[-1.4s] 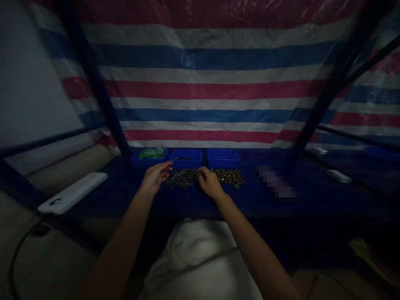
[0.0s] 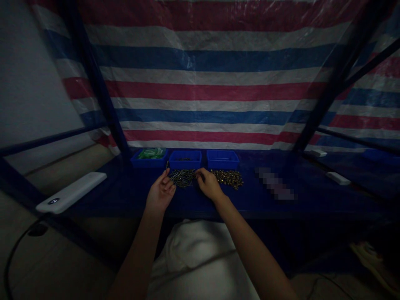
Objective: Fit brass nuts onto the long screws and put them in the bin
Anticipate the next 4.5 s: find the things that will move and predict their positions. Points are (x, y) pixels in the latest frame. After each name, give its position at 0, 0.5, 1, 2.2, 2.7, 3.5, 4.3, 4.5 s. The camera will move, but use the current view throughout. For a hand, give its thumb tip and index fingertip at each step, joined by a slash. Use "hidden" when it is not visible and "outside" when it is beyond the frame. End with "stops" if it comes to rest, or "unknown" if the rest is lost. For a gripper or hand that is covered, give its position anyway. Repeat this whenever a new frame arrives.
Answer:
long silver screw: (168, 166) (175, 150) hidden hidden hidden hidden hidden hidden
long silver screw: hidden hidden hidden (177, 156) (165, 166) (175, 150) hidden hidden
left hand: (166, 173)/(168, 171) (172, 151)/(175, 151) (173, 170)/(172, 167) (173, 159)/(172, 158) (164, 166)/(166, 167) (175, 152)/(174, 154) (170, 176)/(170, 175) (168, 176)/(172, 176)

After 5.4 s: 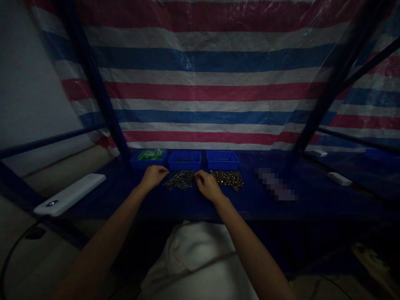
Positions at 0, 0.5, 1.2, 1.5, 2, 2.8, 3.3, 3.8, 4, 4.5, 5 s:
long silver screw: (170, 172) (163, 169) (176, 162) (179, 159) hidden hidden hidden hidden hidden hidden hidden
long silver screw: hidden hidden hidden hidden hidden (174, 174) (179, 165) (177, 160) (183, 155) hidden hidden
left hand: (169, 174)/(169, 174) (163, 171)/(160, 174) (175, 167)/(178, 169) (176, 163)/(178, 164) (174, 162)/(173, 163) (174, 164)/(172, 169) (180, 169)/(178, 169) (176, 162)/(177, 161) (178, 156)/(179, 156) (174, 174)/(175, 173) (171, 173)/(173, 174)

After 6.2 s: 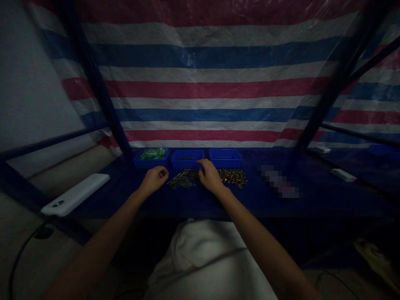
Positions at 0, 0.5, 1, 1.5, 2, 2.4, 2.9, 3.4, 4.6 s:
long silver screw: hidden hidden (162, 173) (177, 166) (182, 156) hidden hidden hidden hidden
long silver screw: hidden hidden hidden hidden hidden hidden (173, 181) (170, 182) (182, 162)
left hand: (168, 175)/(168, 175) (164, 177)/(163, 177) (160, 173)/(158, 177) (177, 165)/(180, 168) (181, 160)/(183, 162) (177, 150)/(180, 154) (170, 182)/(169, 181) (166, 183)/(166, 185) (184, 167)/(183, 171)
right hand: (201, 170)/(196, 163) (196, 163)/(190, 161) (198, 162)/(193, 157) (212, 171)/(205, 165) (210, 172)/(203, 167) stops

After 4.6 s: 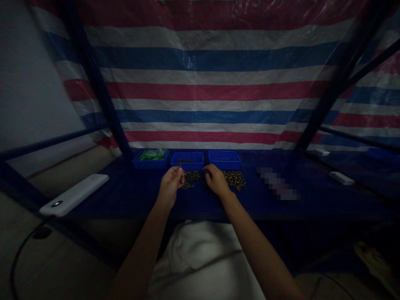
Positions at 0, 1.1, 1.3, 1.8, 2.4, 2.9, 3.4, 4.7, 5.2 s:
long silver screw: hidden hidden hidden (169, 189) (164, 176) (184, 161) (179, 164) hidden hidden
left hand: (182, 169)/(181, 173) (170, 182)/(165, 184) (171, 192)/(166, 194) (168, 190)/(165, 191) (160, 183)/(161, 183) (183, 167)/(177, 166) (181, 173)/(177, 173) (171, 166)/(170, 163) (165, 186)/(167, 187)

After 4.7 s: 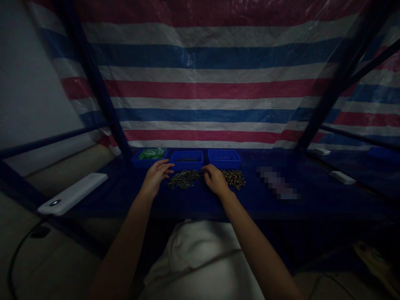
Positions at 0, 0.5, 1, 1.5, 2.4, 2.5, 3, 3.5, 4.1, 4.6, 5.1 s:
long silver screw: hidden hidden hidden (174, 143) (175, 148) (177, 149) (176, 154) hidden hidden hidden hidden
left hand: (170, 165)/(169, 162) (164, 185)/(166, 186) (164, 180)/(164, 180) (175, 149)/(173, 147) (175, 153)/(173, 152) (175, 153)/(174, 152) (178, 156)/(175, 154) (178, 159)/(177, 158) (182, 165)/(182, 166) (184, 168)/(185, 170) (184, 168)/(185, 169)
right hand: (207, 173)/(201, 170) (207, 174)/(201, 171) (207, 174)/(200, 171) (207, 174)/(201, 172) (206, 174)/(200, 173) (206, 175)/(200, 173) (206, 174)/(200, 174) (206, 175)/(200, 174) (195, 183)/(196, 183) (198, 182)/(197, 182) (201, 179)/(197, 177)

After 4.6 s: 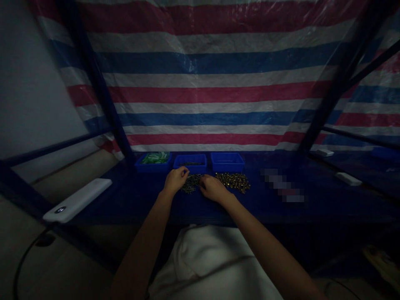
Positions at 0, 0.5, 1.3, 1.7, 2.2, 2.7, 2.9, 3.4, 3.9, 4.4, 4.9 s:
right hand: (203, 186)/(202, 186) (206, 183)/(201, 181) (209, 177)/(204, 178) (198, 159)/(199, 164) (200, 162)/(199, 165) (201, 157)/(199, 159) (199, 160)/(200, 163) (193, 176)/(194, 175) (194, 180)/(194, 180) (200, 157)/(201, 160) (201, 157)/(201, 161)

